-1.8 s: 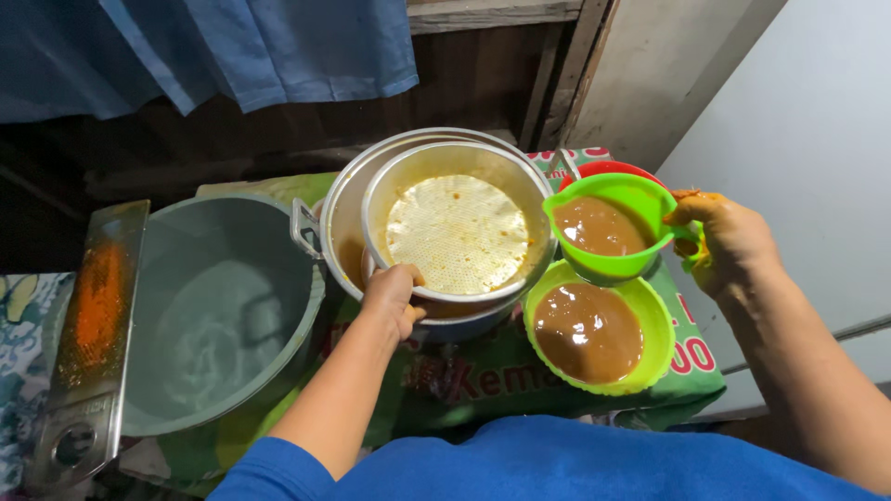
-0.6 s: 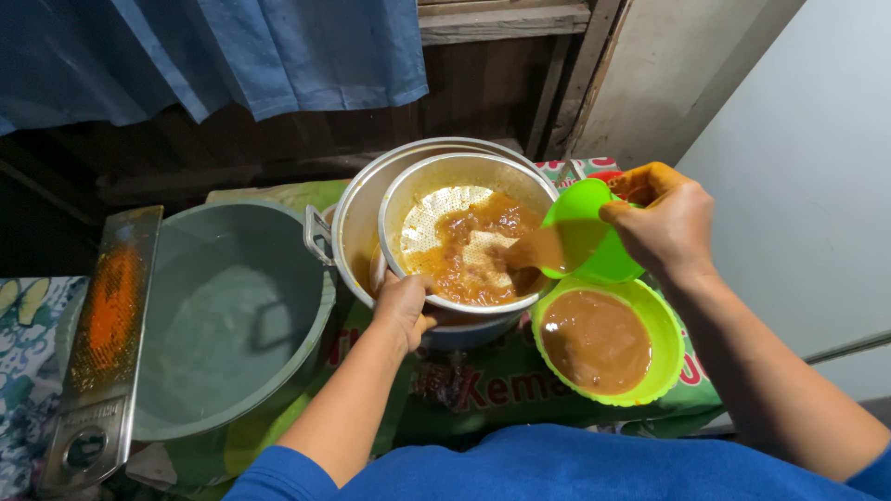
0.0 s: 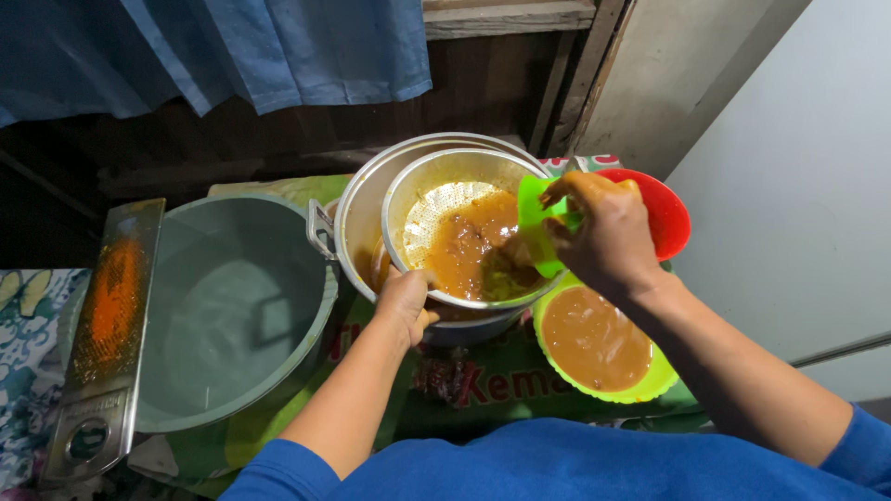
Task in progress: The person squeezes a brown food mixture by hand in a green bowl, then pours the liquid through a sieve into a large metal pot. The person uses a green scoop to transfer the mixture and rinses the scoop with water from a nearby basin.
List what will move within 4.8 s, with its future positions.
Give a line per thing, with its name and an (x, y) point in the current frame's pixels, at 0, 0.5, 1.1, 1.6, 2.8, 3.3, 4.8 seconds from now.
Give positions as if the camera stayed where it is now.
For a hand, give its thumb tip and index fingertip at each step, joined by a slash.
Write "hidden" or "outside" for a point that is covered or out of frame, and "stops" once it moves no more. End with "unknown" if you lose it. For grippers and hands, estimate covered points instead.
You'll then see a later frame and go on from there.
green plastic scoop jug: (548, 223) (542, 205) (640, 287) (624, 311) (619, 286) (624, 239) (535, 220)
right hand: (549, 223)/(551, 200) (538, 256)/(524, 242) (670, 273)/(685, 259) (610, 353)/(611, 331) (672, 287)/(676, 277) (679, 225)/(689, 216) (552, 235)/(549, 224)

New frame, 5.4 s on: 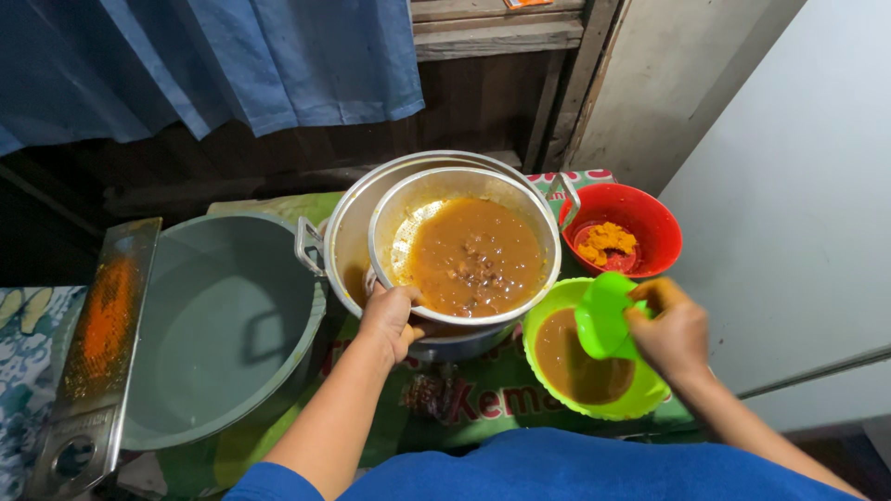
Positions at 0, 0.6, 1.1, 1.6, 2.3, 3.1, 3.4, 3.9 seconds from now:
green plastic scoop jug: (610, 316) (610, 332) (582, 352) (598, 343) (609, 255) (517, 216) (508, 222) (625, 219)
right hand: (630, 307)/(638, 296) (599, 375)/(603, 356) (593, 365)/(601, 355) (645, 345)/(649, 342) (652, 233)/(666, 224) (522, 253)/(522, 240) (512, 272)/(509, 266) (691, 203)/(704, 198)

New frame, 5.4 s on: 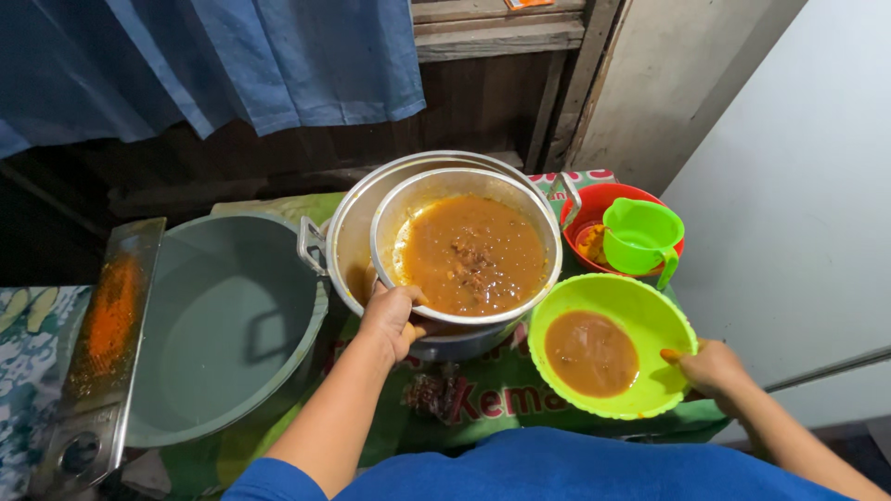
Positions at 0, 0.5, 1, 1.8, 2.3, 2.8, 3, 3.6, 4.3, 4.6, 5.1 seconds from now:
lime green plastic bowl: (613, 345) (709, 261) (588, 188) (482, 161) (456, 155) (464, 146) (527, 120) (679, 277) (617, 342) (606, 338) (606, 338)
left hand: (423, 298)/(406, 266) (425, 292)/(407, 264) (425, 292)/(407, 263) (427, 295)/(415, 273) (429, 296)/(420, 273) (432, 293)/(430, 276) (431, 296)/(415, 269) (431, 295)/(415, 267) (429, 299)/(415, 270) (430, 301)/(410, 273) (434, 297)/(419, 276)
right hand: (662, 353)/(671, 360) (784, 251)/(794, 261) (662, 164)/(684, 180) (547, 126)/(546, 87) (541, 154)/(525, 104) (547, 134)/(551, 79) (601, 138)/(608, 121) (732, 305)/(726, 317) (650, 332)/(679, 326) (510, 289)/(515, 243) (468, 272)/(460, 248)

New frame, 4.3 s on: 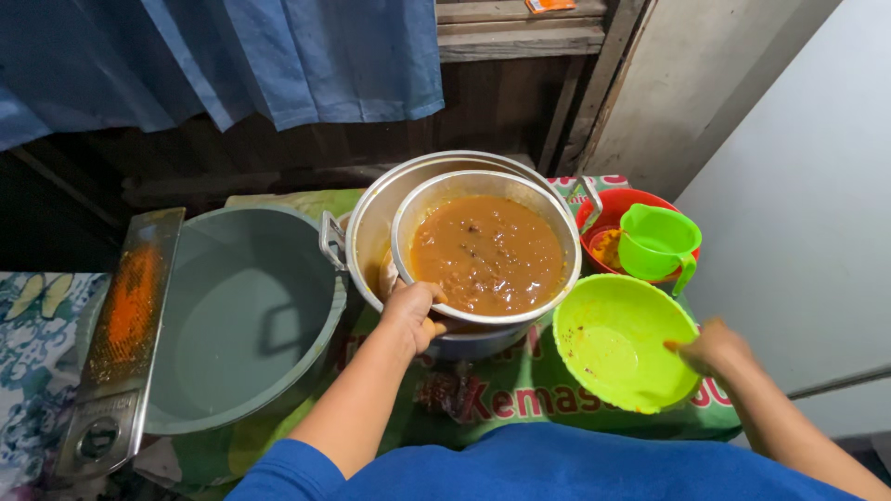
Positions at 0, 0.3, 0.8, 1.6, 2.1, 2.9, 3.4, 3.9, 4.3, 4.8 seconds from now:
right hand: (660, 333)/(690, 328) (524, 288)/(529, 241) (480, 270)/(472, 246) (439, 284)/(419, 247) (488, 236)/(472, 222) (473, 248)/(474, 235) (437, 277)/(442, 230) (457, 231)/(460, 215) (446, 289)/(436, 280) (524, 308)/(503, 239)

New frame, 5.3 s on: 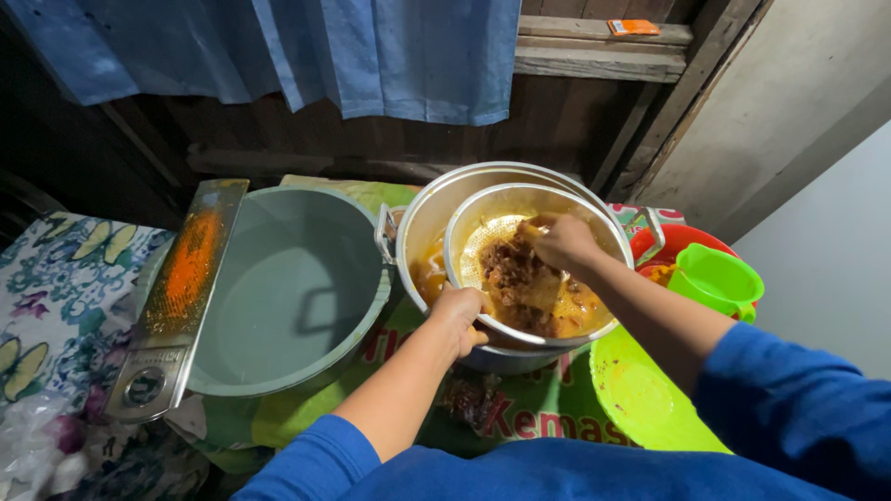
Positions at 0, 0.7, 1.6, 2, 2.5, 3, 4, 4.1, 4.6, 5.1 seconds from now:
clump of brown pulp: (536, 250) (542, 261) (554, 245) (549, 248) (546, 259) (636, 269) (633, 404) stops
clump of brown pulp: hidden hidden hidden hidden hidden (536, 298) (536, 298) (536, 298) (524, 299) (513, 300)
right hand: (514, 234)/(530, 221) (529, 246)/(523, 251) (544, 224)/(541, 250) (538, 227)/(533, 241) (532, 234)/(537, 257) (616, 229)/(619, 258) (626, 301)/(637, 313) (619, 286)/(635, 292) (519, 287)/(521, 277) (487, 276)/(489, 260)

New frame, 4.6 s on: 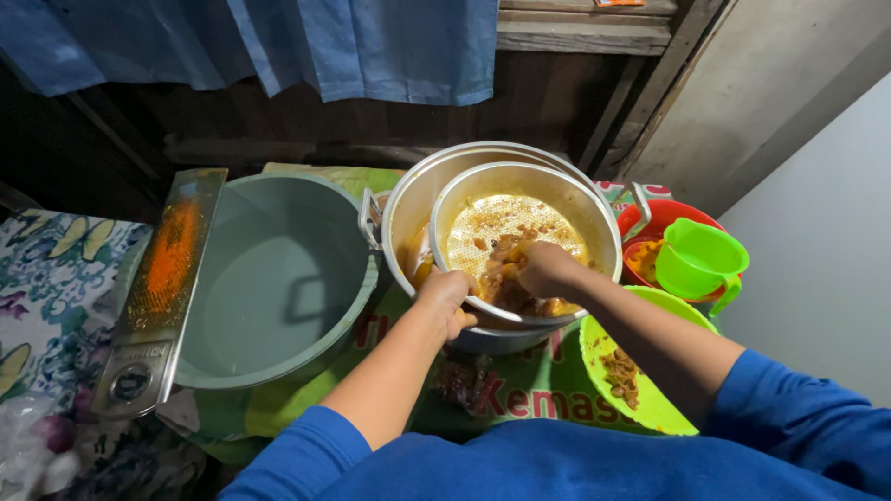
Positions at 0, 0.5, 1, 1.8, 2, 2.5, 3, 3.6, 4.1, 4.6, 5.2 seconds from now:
clump of brown pulp: (512, 278) (501, 279) (545, 289) (541, 250) (535, 243) (543, 245) (542, 249) (579, 243) (643, 368) stops
right hand: (507, 266)/(508, 257) (475, 257)/(477, 241) (528, 306)/(532, 291) (533, 223)/(522, 232) (532, 234)/(519, 235) (520, 202)/(533, 244) (522, 217)/(523, 243) (567, 192)/(556, 240) (651, 325)/(651, 325) (628, 255)/(632, 253) (522, 285)/(531, 271)

